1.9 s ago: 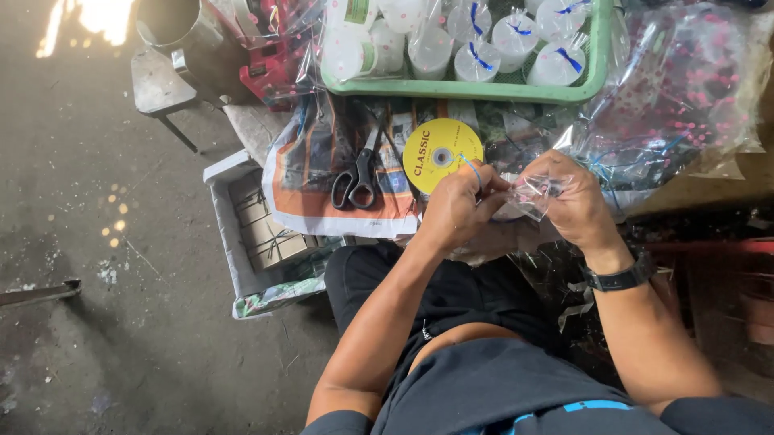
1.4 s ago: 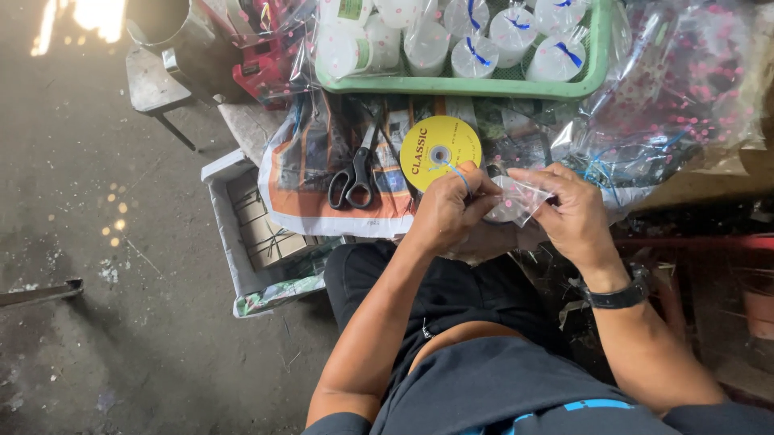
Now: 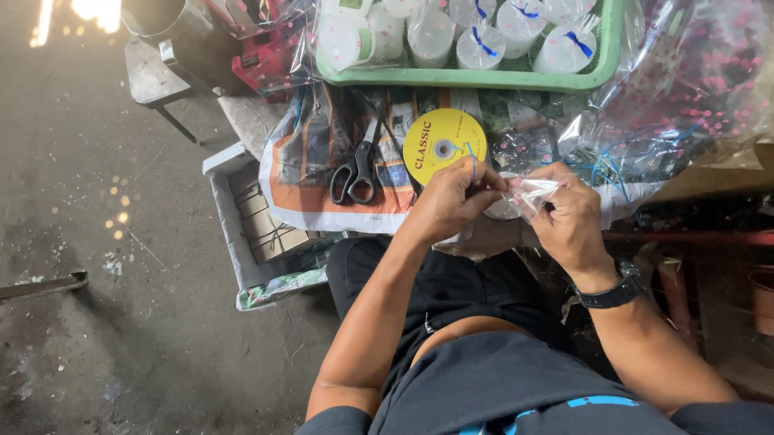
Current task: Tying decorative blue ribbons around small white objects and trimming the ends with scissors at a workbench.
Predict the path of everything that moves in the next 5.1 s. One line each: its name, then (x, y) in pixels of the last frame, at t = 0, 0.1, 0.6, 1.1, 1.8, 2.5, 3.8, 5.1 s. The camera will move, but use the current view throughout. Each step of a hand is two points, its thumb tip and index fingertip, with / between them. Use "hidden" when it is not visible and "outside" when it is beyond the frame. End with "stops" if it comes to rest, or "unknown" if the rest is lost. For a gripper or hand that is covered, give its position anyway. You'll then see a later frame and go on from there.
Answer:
white candle in dotted cellophane: (510, 201) (509, 201) (510, 198) (511, 210) (495, 228) (516, 182) (529, 155) (505, 185)
light blue string: (473, 161) (466, 153) (479, 164) hidden hidden (514, 196) hidden (505, 200)
left hand: (501, 194)/(502, 186) (501, 193)/(498, 178) (498, 194)/(505, 187) (484, 190)/(475, 193) (504, 185)/(488, 185) (495, 229)/(491, 244) (535, 218)/(518, 215) (494, 205)/(499, 229)
right hand: (513, 189)/(512, 186) (511, 190)/(511, 185) (514, 180)/(508, 181) (511, 206)/(513, 214) (493, 218)/(496, 209) (553, 157)/(541, 167) (577, 161)/(574, 190) (516, 203)/(504, 190)

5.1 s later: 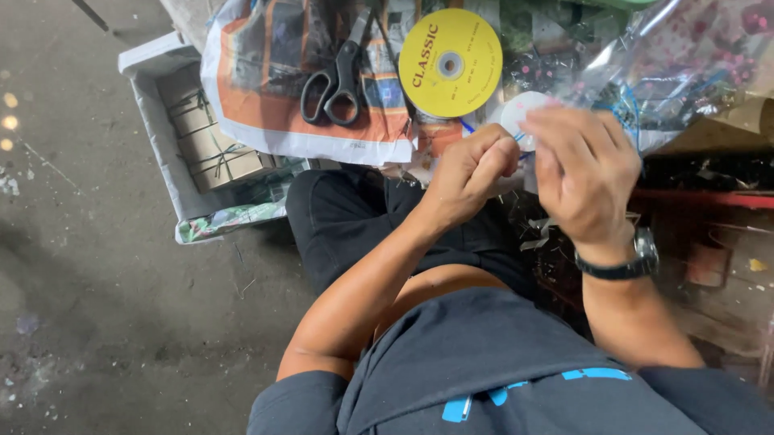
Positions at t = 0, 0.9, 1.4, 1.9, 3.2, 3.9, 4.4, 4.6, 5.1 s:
white candle in dotted cellophane: (527, 117) (523, 133) (520, 128) stops
light blue string: (520, 138) (540, 96) (584, 155) (545, 100) (542, 128) (545, 131) (536, 137) (527, 139) (531, 131)
left hand: (507, 142)/(505, 173) (529, 113)/(522, 109) (542, 123)/(541, 112) (542, 86)/(531, 77) (530, 103)/(509, 121) (513, 99)/(499, 96) (527, 83)/(501, 83) (522, 73)/(500, 71) (516, 80)/(487, 105)
right hand: (541, 141)/(522, 124) (532, 117)/(537, 114) (538, 89)/(546, 106) (552, 106)/(552, 104) (544, 132)/(547, 120) (580, 141)/(586, 156) (573, 163)/(562, 179) (540, 183)/(540, 199) (574, 139)/(546, 135)

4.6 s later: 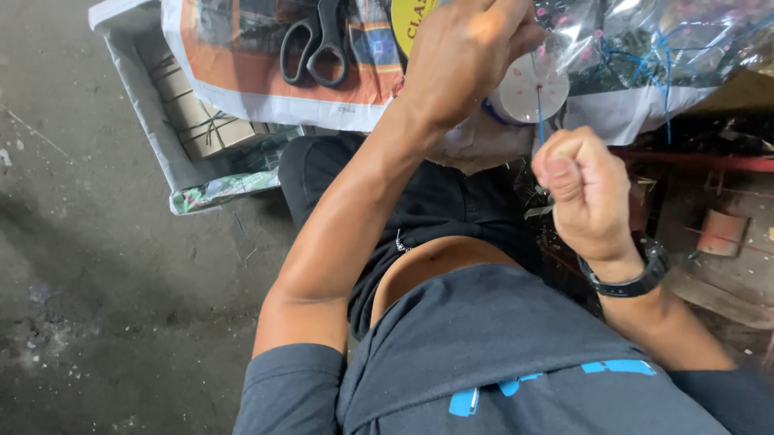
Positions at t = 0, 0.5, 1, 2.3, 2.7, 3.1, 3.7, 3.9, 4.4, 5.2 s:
black-handled scissors: (319, 39) (319, 39) (319, 39) (319, 39) (319, 39) (319, 39) (322, 40) (317, 44) (334, 120) (484, 88)
light blue string: (539, 109) (545, 98) (530, 144) (572, 78) (581, 50) (552, 89) (521, 68) (462, 43) (477, 60) (565, 88)
left hand: (537, 26)/(511, 24) (529, 35)/(494, 67) (541, 46)/(530, 47) (558, 82)/(549, 80) (558, 71)/(540, 87) (513, 48)/(487, 55) (329, 63)/(301, 27) (305, 52)/(289, 18) (362, 148)/(363, 115) (450, 98)/(466, 58)
right hand: (553, 162)/(552, 179) (594, 106)/(562, 103) (548, 118)/(547, 102) (592, 74)/(585, 68) (557, 86)/(576, 78) (586, 116)/(601, 127) (547, 117)/(570, 117) (507, 81)/(525, 91) (521, 52)/(535, 47) (597, 79)/(617, 71)

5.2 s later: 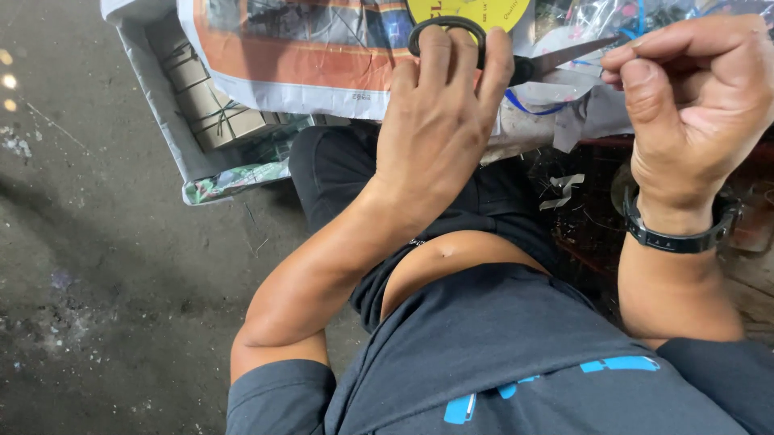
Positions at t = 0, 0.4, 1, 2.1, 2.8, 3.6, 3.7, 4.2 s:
white candle in dotted cellophane: (556, 79) (556, 79) (556, 79) (559, 62) (564, 59) (573, 69) (577, 69) (572, 80)
black-handled scissors: (508, 65) (373, 56) (384, 7) (370, 44) stops
dark blue ribbon: (522, 108) (522, 108) (522, 108) (520, 22) (557, 42) (571, 63) (579, 60) (572, 38)
left hand: (470, 78)/(489, 35) (362, 89)/(354, 51) (367, 48)/(368, 49) (542, 15)/(532, 24) (535, 51)/(519, 39) (558, 67)/(554, 59) (564, 58)/(560, 54) (581, 42)/(578, 27)
right hand: (632, 54)/(654, 46) (704, 48)/(730, 35) (572, 118)/(588, 114) (550, 96)/(569, 45) (611, 55)/(617, 60) (606, 55)/(593, 54) (593, 69)/(607, 64) (592, 53)/(599, 56)

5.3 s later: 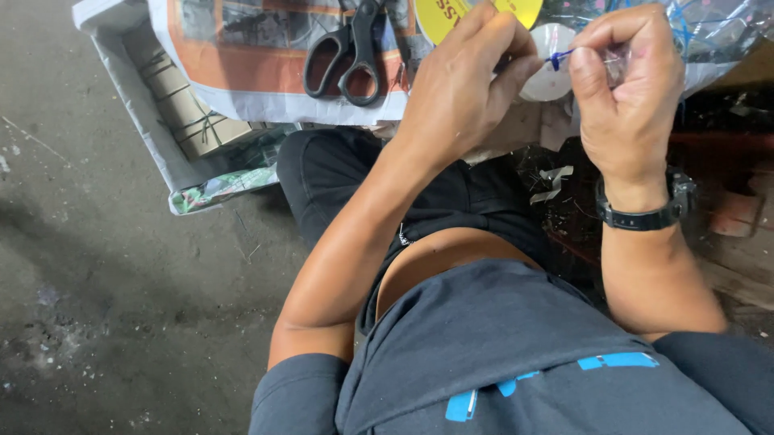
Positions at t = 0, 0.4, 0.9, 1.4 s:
dark blue ribbon: (556, 58) (559, 61) (562, 58) (532, 91)
left hand: (536, 65)/(522, 62) (518, 94)/(510, 87) (551, 100)/(528, 107) (374, 64)/(355, 17)
right hand: (584, 45)/(593, 44) (582, 67)/(590, 16) (570, 26)/(598, 43) (547, 87)/outside

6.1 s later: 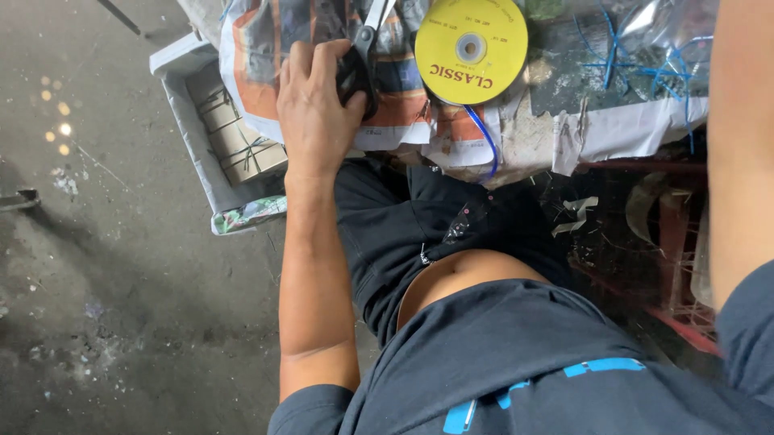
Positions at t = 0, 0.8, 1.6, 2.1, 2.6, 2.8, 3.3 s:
left hand: (355, 99)/(342, 49) (348, 100)/(337, 53) (456, 118)/(461, 111) (368, 58)/(363, 62) outside outside unknown

